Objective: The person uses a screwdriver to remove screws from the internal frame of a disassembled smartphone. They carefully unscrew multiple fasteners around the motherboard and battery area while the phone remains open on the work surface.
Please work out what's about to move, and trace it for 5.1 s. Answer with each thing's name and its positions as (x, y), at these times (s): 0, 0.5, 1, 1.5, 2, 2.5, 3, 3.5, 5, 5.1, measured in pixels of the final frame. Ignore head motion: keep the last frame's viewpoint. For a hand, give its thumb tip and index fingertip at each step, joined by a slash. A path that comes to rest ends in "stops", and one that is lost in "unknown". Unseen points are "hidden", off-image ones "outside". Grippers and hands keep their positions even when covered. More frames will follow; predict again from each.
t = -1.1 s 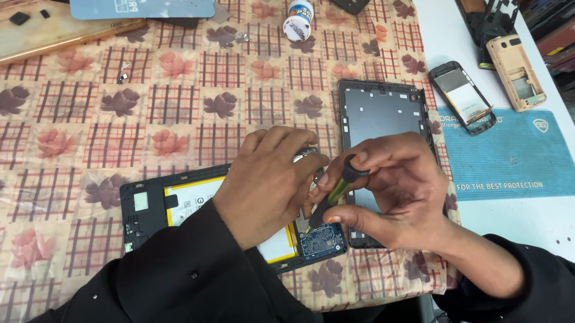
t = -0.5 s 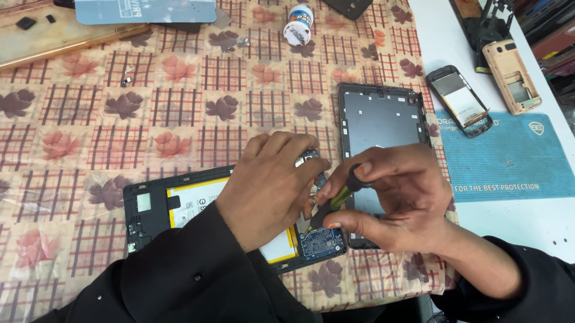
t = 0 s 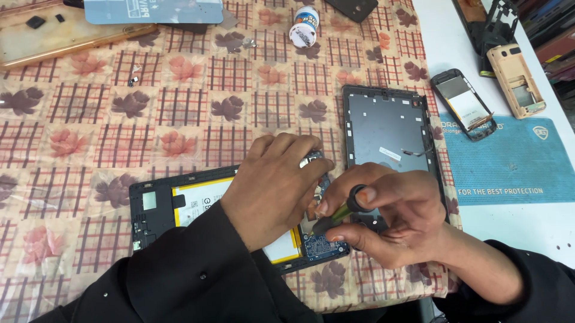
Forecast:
green and black precision screwdriver: (340, 214) (339, 217) (339, 222) (342, 225) (348, 223) (350, 221) (389, 175) (381, 182) (342, 212) (340, 213)
left hand: (306, 199)/(327, 164) (308, 199)/(327, 165) (298, 234)/(301, 231) (293, 241)/(305, 233) (293, 250)/(295, 237) (296, 253)/(301, 236) (298, 244)/(305, 228) (299, 249)/(315, 224) (301, 229)/(309, 212) (303, 230)/(312, 209)
right hand: (339, 238)/(362, 192) (337, 239)/(361, 195) (340, 241)/(369, 202) (343, 245)/(370, 206) (350, 239)/(377, 205) (344, 239)/(383, 199) (392, 184)/(450, 130) (382, 192)/(436, 135) (345, 231)/(376, 188) (345, 232)/(375, 192)

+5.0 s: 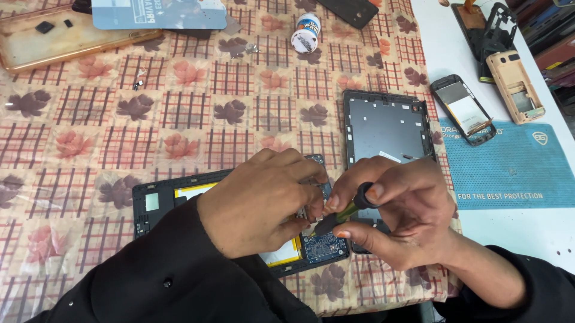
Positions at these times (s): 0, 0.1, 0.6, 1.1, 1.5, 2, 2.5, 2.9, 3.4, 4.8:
green and black precision screwdriver: (344, 214) (342, 214) (343, 218) (359, 214) (373, 197) (405, 137) (400, 200) (380, 232) (383, 237) (389, 265)
left hand: (303, 231)/(311, 214) (305, 231)/(314, 211) (295, 236)/(305, 233) (300, 247)/(306, 236) (312, 239)/(311, 230) (344, 244)/(372, 228) (332, 249)/(352, 189) (313, 281)/(347, 197) stops
right hand: (347, 233)/(378, 190) (347, 234)/(377, 194) (350, 239)/(380, 201) (365, 226)/(399, 194) (380, 199)/(425, 164) (417, 138)/(475, 84) (412, 208)/(425, 163) (386, 254)/(391, 218) (389, 258)/(393, 224) (407, 293)/(435, 278)

